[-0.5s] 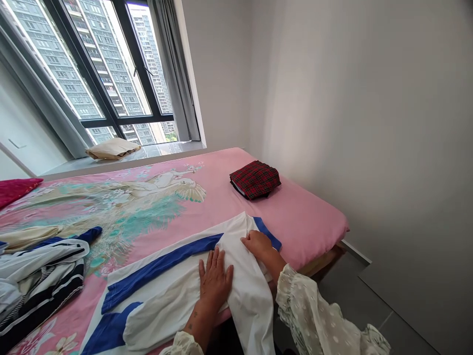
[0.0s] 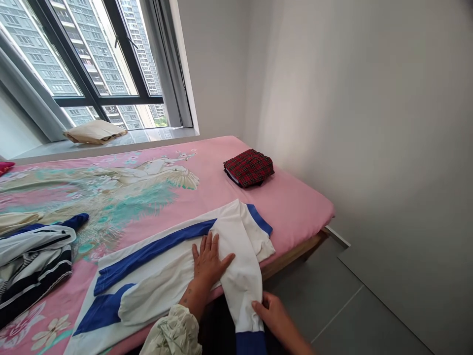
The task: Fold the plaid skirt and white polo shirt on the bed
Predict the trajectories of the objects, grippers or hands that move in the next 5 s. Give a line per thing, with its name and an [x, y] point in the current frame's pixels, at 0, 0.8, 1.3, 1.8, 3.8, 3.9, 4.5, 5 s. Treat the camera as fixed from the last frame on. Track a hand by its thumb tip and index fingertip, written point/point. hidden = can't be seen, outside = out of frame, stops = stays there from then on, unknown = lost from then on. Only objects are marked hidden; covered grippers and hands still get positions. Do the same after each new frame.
white polo shirt with blue collar: [185, 268] [187, 275] [197, 269] [196, 269] [198, 267] [198, 268] [198, 268] [191, 268]
left hand: [230, 254]/[217, 236] outside/[259, 329] [112, 322]/[134, 298] [108, 322]/[110, 316] [164, 301]/[166, 281] [148, 297]/[151, 281] [110, 306]/[116, 290] [176, 285]/[175, 263]
right hand: [256, 299]/[256, 299] [261, 324]/[254, 310] [262, 328]/[259, 324] [261, 326]/[259, 321] [261, 328]/[260, 323] [261, 328]/[260, 323] [261, 326]/[259, 321] [261, 322]/[257, 319]

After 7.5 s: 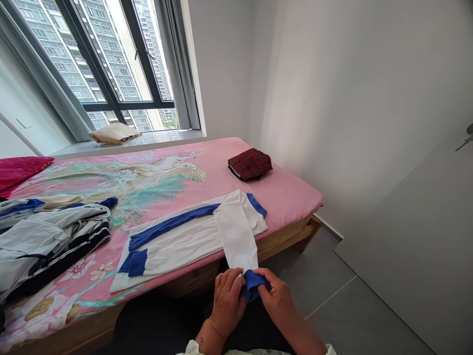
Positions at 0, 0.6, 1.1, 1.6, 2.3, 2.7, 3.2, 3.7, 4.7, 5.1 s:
white polo shirt with blue collar: [196, 237] [197, 234] [192, 234] [202, 224] [201, 236] [199, 230] [198, 234] stops
left hand: [240, 289]/[247, 279] [231, 282]/[232, 268] unknown
right hand: [259, 284]/[251, 273] [264, 235]/[258, 228] [244, 207]/[234, 200] [235, 195]/[235, 198] [230, 194]/[230, 194] [214, 225]/[205, 214] [210, 225]/[206, 223] [204, 219]/[205, 213] [229, 195]/[231, 197] [202, 215]/[203, 210]

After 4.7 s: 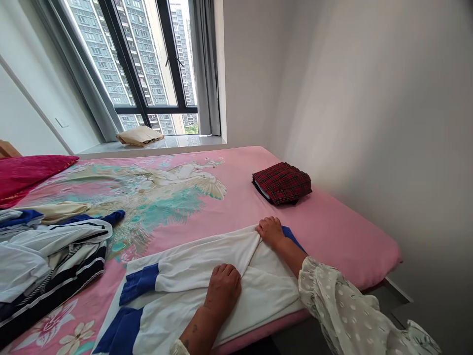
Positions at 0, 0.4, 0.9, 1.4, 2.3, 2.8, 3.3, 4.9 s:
white polo shirt with blue collar: [213, 286] [214, 288] [215, 291] [211, 291] [211, 291] [219, 290] [221, 292] [221, 297]
left hand: [235, 275]/[238, 282] [202, 268]/[202, 253] [182, 269]/[173, 254] [179, 271]/[172, 254] [179, 274]/[170, 255] [161, 266]/[161, 267] [167, 274]/[167, 258] unknown
right hand: [259, 225]/[261, 228] [225, 257]/[225, 246] [221, 256]/[226, 238] [229, 249]/[234, 233] [228, 248]/[229, 238] [255, 233]/[254, 235] [216, 254]/[214, 241] [145, 295]/[152, 275]

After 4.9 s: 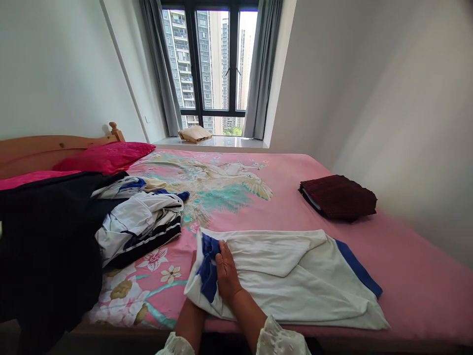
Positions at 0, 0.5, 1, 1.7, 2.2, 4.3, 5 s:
white polo shirt with blue collar: [281, 276] [282, 276] [295, 278] [299, 279] [300, 277] [330, 263] [333, 265]
right hand: [218, 254]/[218, 242] [232, 241]/[226, 234] [246, 238]/[224, 233] [223, 248]/[225, 236] [228, 238]/[229, 231] unknown

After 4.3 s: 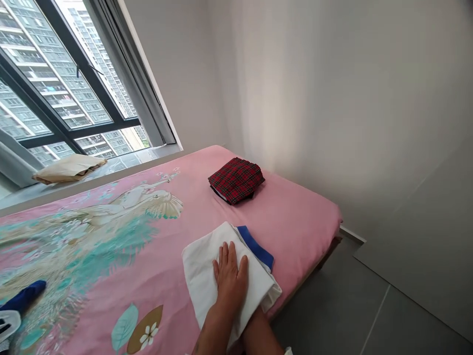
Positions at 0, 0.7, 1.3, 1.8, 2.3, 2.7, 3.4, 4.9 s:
white polo shirt with blue collar: [231, 276] [232, 279] [231, 280] [230, 285] [227, 283] [224, 287] [224, 287] [202, 322]
left hand: [243, 257]/[232, 243] [237, 266]/[236, 247] [257, 285]/[246, 253] [195, 244]/[197, 239] [203, 252]/[200, 242] [221, 289]/[216, 258] [192, 338]/[202, 308] outside

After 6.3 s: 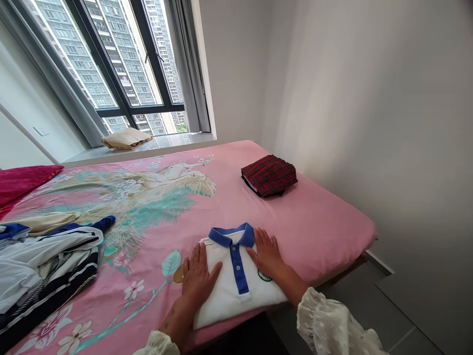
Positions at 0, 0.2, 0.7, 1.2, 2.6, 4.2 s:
white polo shirt with blue collar: [238, 274] [238, 274] [237, 273] [239, 274] [324, 206] [324, 216]
left hand: [218, 262]/[205, 244] [214, 268]/[199, 250] [199, 312]/[197, 307] [202, 312]/[196, 306] [284, 182]/[281, 179] unknown
right hand: [248, 245]/[253, 227] [262, 245]/[270, 230] [286, 292]/[287, 294] [282, 288]/[290, 299] [369, 223]/[352, 213] [302, 218]/[294, 205]

